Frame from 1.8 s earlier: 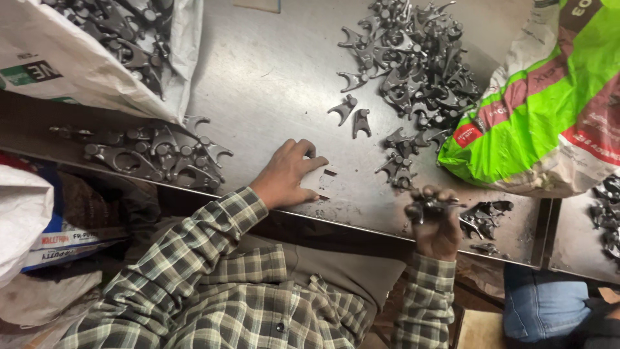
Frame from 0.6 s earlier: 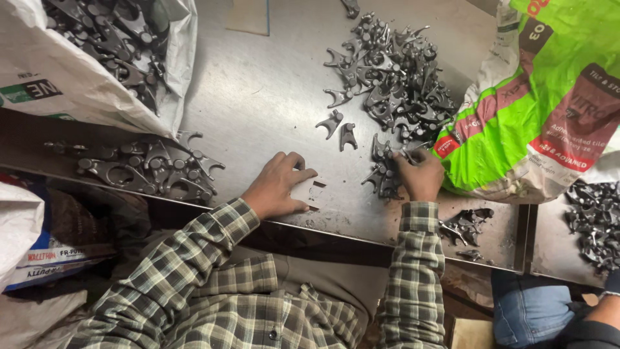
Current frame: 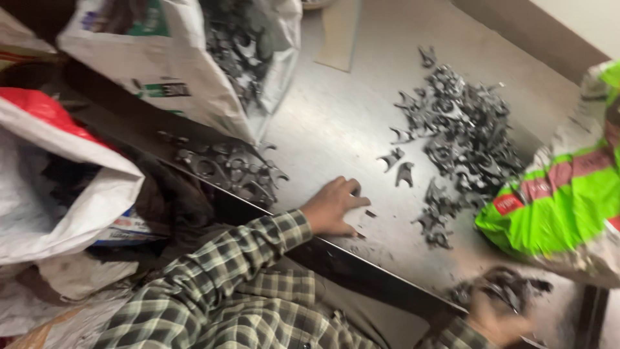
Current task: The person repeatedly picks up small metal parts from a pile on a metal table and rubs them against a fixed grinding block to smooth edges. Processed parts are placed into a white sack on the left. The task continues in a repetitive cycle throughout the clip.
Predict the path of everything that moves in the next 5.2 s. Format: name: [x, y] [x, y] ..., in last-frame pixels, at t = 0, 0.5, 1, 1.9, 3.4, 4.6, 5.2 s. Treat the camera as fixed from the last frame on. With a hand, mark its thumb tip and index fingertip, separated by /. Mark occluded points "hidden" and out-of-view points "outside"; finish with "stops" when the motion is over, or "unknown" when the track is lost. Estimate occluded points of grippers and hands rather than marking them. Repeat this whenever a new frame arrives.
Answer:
small metal shift fork: hidden hidden hidden [448, 233] [374, 231] hidden hidden
small metal shift fork: hidden hidden hidden hidden [431, 246] [388, 238] [378, 233]
right hand: [527, 286]/[526, 275] [393, 168]/[397, 132] [447, 239]/[461, 242] [439, 230]/[448, 226] [377, 239]/[385, 228] [387, 244]/[396, 232] [377, 239]/[387, 227]

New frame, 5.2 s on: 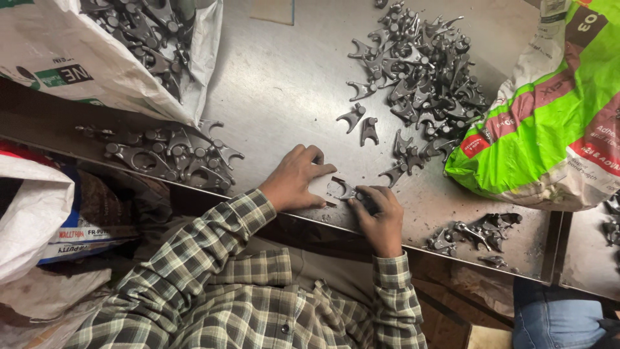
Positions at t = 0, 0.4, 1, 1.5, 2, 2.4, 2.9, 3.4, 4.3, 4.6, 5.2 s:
small metal shift fork: [351, 193] [394, 204] hidden hidden hidden hidden hidden hidden hidden hidden hidden
small metal shift fork: [393, 174] [393, 174] [407, 175] [363, 199] [352, 194] [361, 194] hidden hidden hidden hidden hidden
small metal shift fork: [402, 144] [402, 144] [402, 144] [402, 144] [402, 144] [402, 144] [401, 149] [381, 195] [350, 192] [352, 196] [354, 196]
right hand: [351, 199]/[360, 186] [386, 204]/[387, 191] [400, 181]/[400, 169] [360, 204]/[368, 190] [349, 199]/[355, 184] [366, 200]/[371, 187] [393, 151]/[405, 143] [386, 195]/[382, 194] [352, 199]/[359, 185] [369, 195]/[369, 193] [350, 202]/[362, 191]

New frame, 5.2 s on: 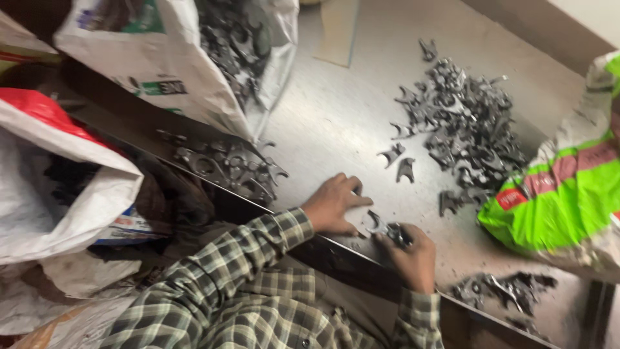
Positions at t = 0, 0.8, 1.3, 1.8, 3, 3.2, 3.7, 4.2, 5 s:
small metal shift fork: [385, 229] [457, 263] hidden hidden hidden hidden hidden hidden hidden
pile of metal shift forks: [459, 126] [459, 126] [459, 126] [460, 127] [460, 143] stops
small metal shift fork: hidden hidden hidden hidden [378, 216] [383, 233] [369, 234] [404, 245] hidden
small metal shift fork: hidden hidden hidden hidden hidden [399, 221] [399, 221] [399, 221] [382, 241]
left hand: [355, 236]/[371, 205] [357, 237]/[369, 201] [363, 228]/[364, 204] [352, 242]/[367, 210] [338, 237]/[353, 204] [337, 238]/[353, 204] [339, 242]/[353, 207] stops
right hand: [379, 234]/[391, 226] [490, 262]/[477, 247] [381, 123]/[398, 95] [404, 60]/[423, 51] [378, 224]/[383, 214] [381, 236]/[386, 230] [371, 243]/[381, 230] [402, 241]/[404, 231] [376, 247]/[387, 233]

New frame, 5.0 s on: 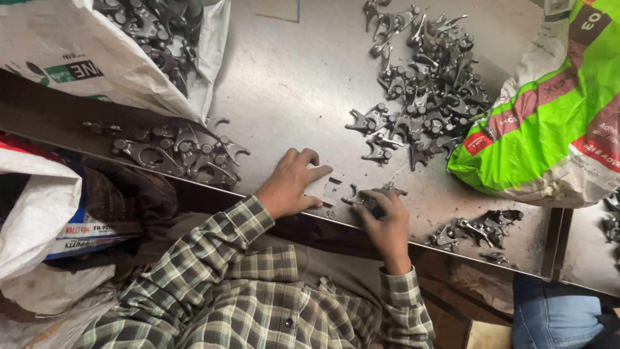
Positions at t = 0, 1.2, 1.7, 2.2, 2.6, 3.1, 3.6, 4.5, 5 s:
small metal shift fork: [392, 191] [394, 198] [376, 202] [351, 193] [351, 193] [362, 195] [351, 192] [353, 190] [357, 189]
right hand: [355, 205]/[364, 190] [402, 207]/[385, 190] [372, 210]/[381, 192] [350, 199]/[356, 185] [351, 201]/[356, 186] [360, 200]/[366, 187] [351, 198]/[355, 185] [478, 174]/[474, 158] [352, 194]/[364, 178]

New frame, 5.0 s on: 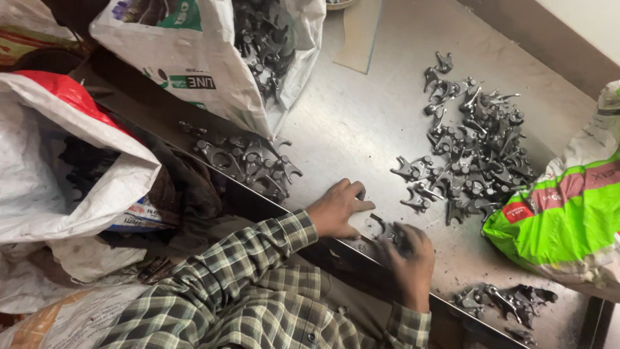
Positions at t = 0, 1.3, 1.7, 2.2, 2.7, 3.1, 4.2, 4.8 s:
small metal shift fork: [417, 202] [417, 202] [419, 203] [393, 231] [386, 230] [387, 229] hidden hidden
small metal shift fork: [406, 171] [406, 171] [406, 171] [406, 171] [406, 171] [406, 171] [406, 168] [395, 229]
left hand: [356, 237]/[372, 207] [361, 219]/[371, 198] [359, 237]/[371, 206] [357, 237]/[371, 207] [356, 237]/[371, 207] [359, 236]/[374, 206] stops
right hand: [385, 235]/[398, 223] [311, 182]/[320, 155] [420, 211]/[436, 200] [391, 242]/[402, 230] [386, 242]/[395, 229] [386, 239]/[395, 226] [404, 172]/[411, 166] [390, 238]/[399, 225]

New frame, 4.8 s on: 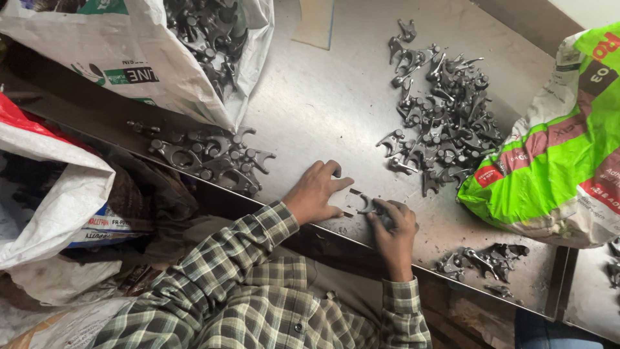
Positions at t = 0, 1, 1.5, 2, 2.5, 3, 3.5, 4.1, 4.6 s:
small metal shift fork: [400, 166] [402, 174] [372, 207] [404, 203] hidden hidden hidden hidden hidden
small metal shift fork: hidden hidden [397, 150] [397, 150] [398, 156] [377, 213] [367, 207] [428, 226] hidden
right hand: [370, 215]/[377, 202] [393, 182]/[398, 169] [371, 215]/[380, 200] [409, 202]/[405, 187] [404, 162]/[403, 143] [379, 221]/[385, 205] [375, 216]/[376, 200] [448, 230]/[437, 210] [390, 144]/[398, 110]

